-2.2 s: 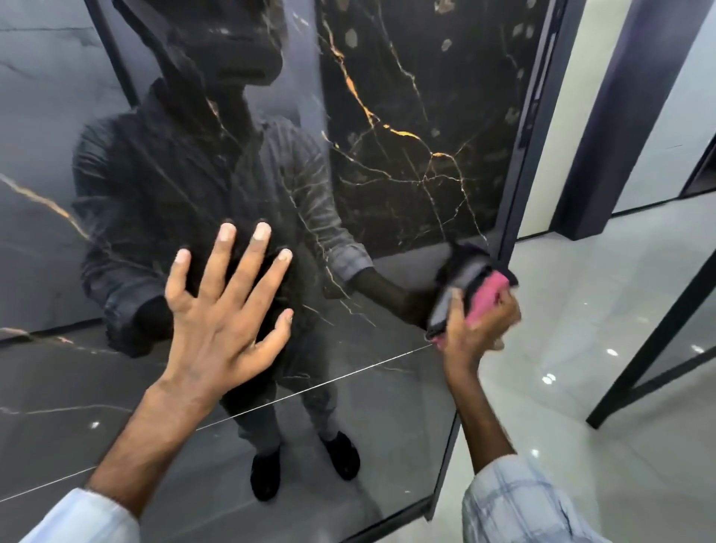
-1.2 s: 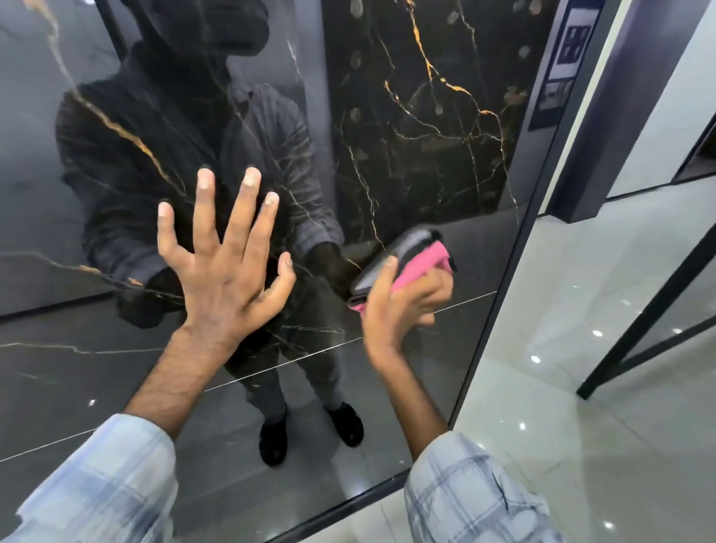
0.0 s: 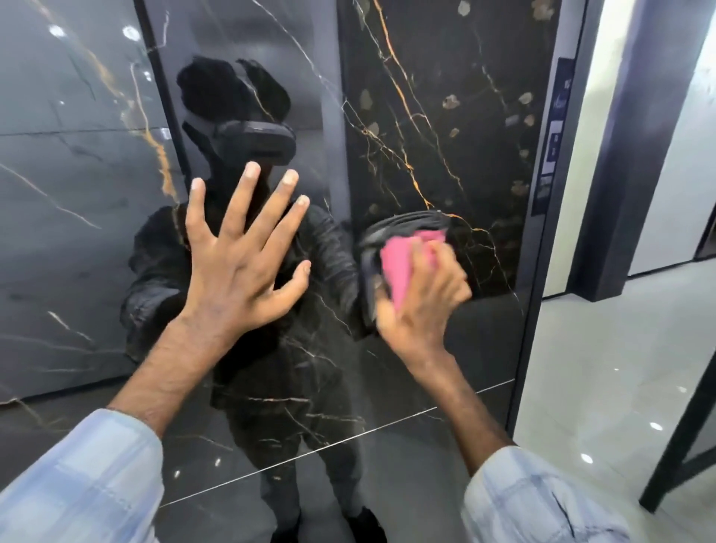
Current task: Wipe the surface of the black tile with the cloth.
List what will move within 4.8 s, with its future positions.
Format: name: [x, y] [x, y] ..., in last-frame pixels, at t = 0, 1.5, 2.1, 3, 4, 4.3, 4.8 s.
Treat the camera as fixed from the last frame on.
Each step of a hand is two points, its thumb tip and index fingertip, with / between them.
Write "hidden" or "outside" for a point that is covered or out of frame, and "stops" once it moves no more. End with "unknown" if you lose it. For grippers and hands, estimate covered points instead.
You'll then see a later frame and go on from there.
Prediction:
folded pink and grey cloth: [401, 260] outside outside outside outside outside outside
left hand: [298, 253]/[289, 192] outside outside outside outside stops
right hand: [375, 279]/[410, 241] outside [345, 3]/outside outside outside outside outside

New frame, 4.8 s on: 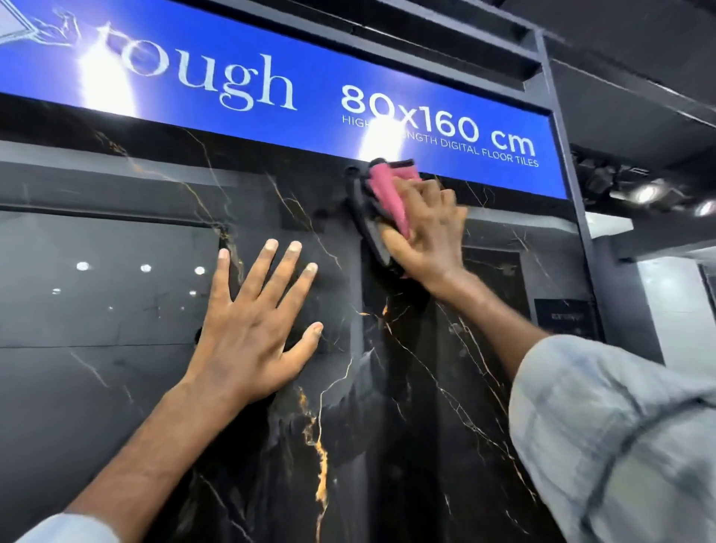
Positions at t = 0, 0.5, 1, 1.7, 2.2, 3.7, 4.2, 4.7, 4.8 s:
folded pink and grey cloth: [388, 207] [389, 271] [410, 265] [407, 292] [400, 312] [472, 537] outside outside outside
left hand: [311, 321]/[299, 265] [290, 402]/[279, 330] [286, 399]/[273, 329] [281, 397]/[271, 329] [284, 398]/[274, 330] outside outside outside outside
right hand: [384, 232]/[394, 185] [382, 313]/[387, 258] [418, 288]/[414, 239] [395, 305]/[395, 253] [391, 335]/[394, 285] outside/[464, 505] outside outside outside

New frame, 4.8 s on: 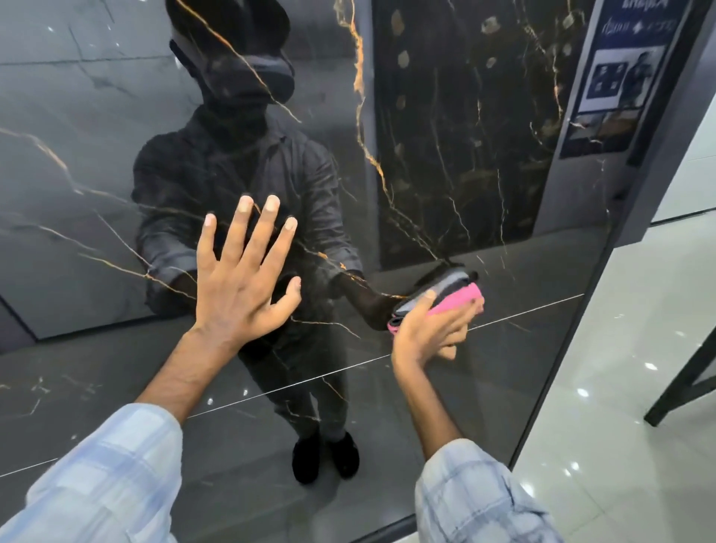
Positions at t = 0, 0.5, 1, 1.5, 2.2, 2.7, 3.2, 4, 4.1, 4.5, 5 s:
folded pink and grey cloth: [439, 301] [450, 317] [314, 280] [348, 297] [274, 316] [346, 306] [325, 234] [366, 61] [322, 84] outside outside
left hand: [290, 268]/[281, 214] [289, 271]/[279, 215] [196, 302]/[182, 254] [194, 306]/[178, 257] [195, 305]/[177, 259] [192, 303]/[181, 258] [168, 236]/[113, 166] [136, 120]/[72, 17] [139, 124]/[76, 20] outside outside
right hand: [431, 291]/[472, 301] [435, 309]/[478, 311] [320, 313]/[316, 255] [313, 303]/[362, 280] [261, 341]/[275, 285] [313, 304]/[365, 282] [295, 250]/[334, 196] [331, 70]/[405, 2] [272, 131]/[302, 37] [278, 20]/outside outside

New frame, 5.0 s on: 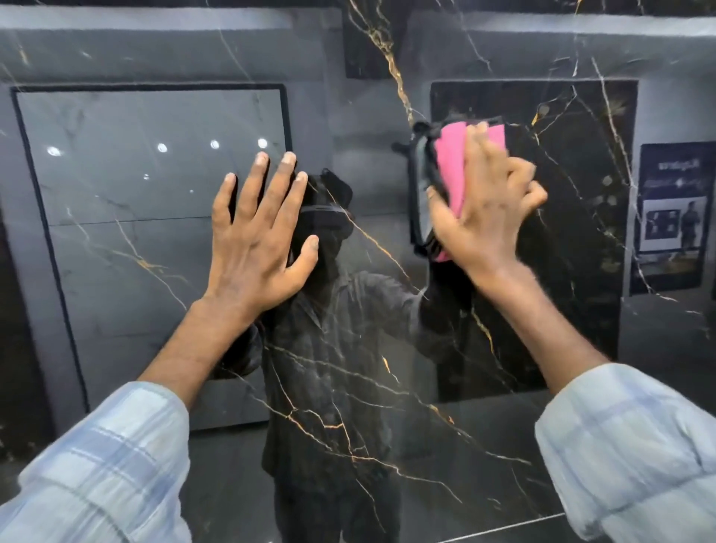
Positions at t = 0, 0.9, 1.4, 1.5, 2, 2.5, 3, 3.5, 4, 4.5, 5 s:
folded pink and grey cloth: [451, 185] [448, 71] [425, 24] [397, 45] outside outside outside [335, 19] [355, 53] [338, 107] [323, 189]
left hand: [307, 232]/[291, 172] [300, 130]/[279, 62] [297, 132]/[279, 65] [297, 133]/[279, 66] [299, 136]/[282, 68] [299, 138]/[283, 73] [297, 149]/[284, 83] [282, 190]/[269, 126] [275, 223]/[263, 158] [266, 251]/[255, 193] [263, 251]/[251, 190]
right hand: [431, 197]/[474, 131] [424, 94]/[449, 13] [412, 42]/outside [405, 62]/outside [392, 8]/outside outside [299, 28]/outside [337, 46]/outside [350, 86]/outside [327, 169]/[321, 87] [320, 218]/[319, 149]

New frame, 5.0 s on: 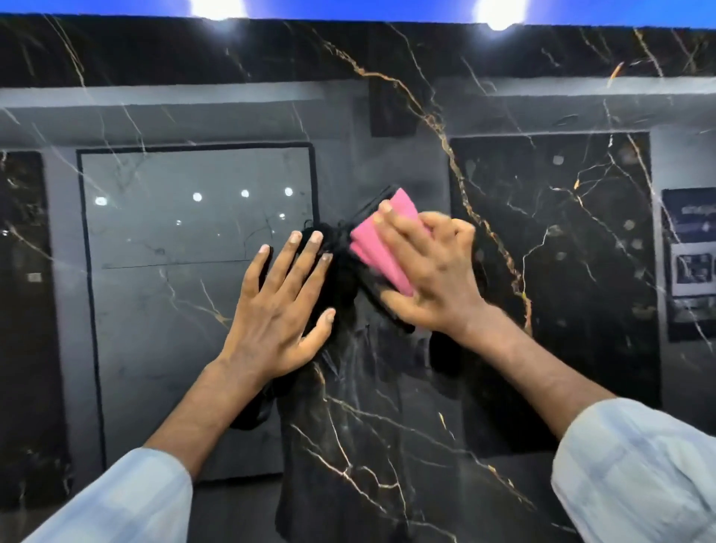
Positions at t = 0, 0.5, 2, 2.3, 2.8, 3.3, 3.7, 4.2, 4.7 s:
folded pink and grey cloth: [383, 249] [361, 350] [418, 415] [371, 504] [390, 499] [405, 505] [415, 516] outside outside
left hand: [324, 305]/[316, 249] [301, 369]/[293, 311] [297, 456]/[294, 400] [296, 457]/[294, 402] [296, 455]/[293, 401] [295, 455]/[291, 402] [260, 515]/[265, 457] outside/[249, 482] outside/[248, 491]
right hand: [380, 274]/[380, 214] [378, 375]/[357, 314] [420, 437]/[419, 387] [388, 519]/[372, 470] [400, 519]/[387, 477] [410, 522]/[408, 476] [406, 541]/[420, 486] outside outside

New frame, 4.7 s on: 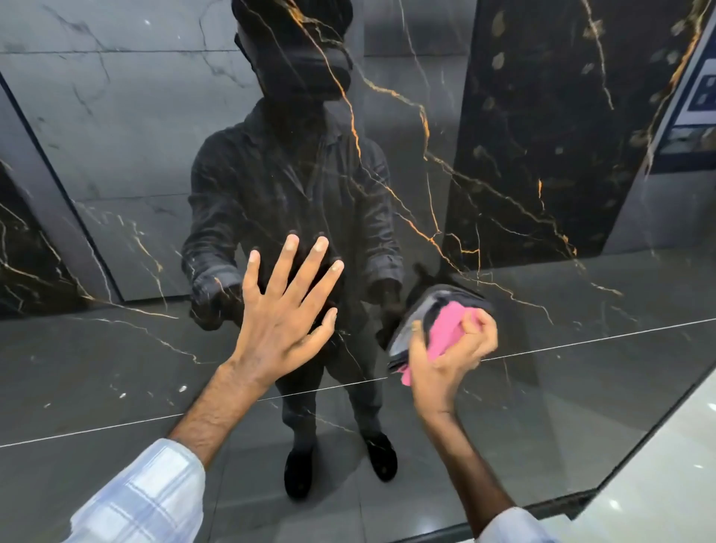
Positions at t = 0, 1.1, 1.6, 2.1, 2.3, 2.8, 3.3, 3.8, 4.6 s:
folded pink and grey cloth: [436, 329] [435, 306] [446, 243] [416, 184] [405, 183] [454, 31] [381, 43] outside outside
left hand: [327, 302]/[332, 256] [290, 310]/[287, 260] [300, 257]/[286, 194] [303, 182]/[278, 90] [289, 141]/[265, 45] [282, 82]/outside [273, 27]/outside outside outside
right hand: [405, 333]/[443, 309] [421, 322]/[439, 280] [417, 271]/[441, 215] [399, 226]/[413, 155] [407, 207]/[401, 149] [434, 85]/outside [380, 103]/[362, 7] outside outside

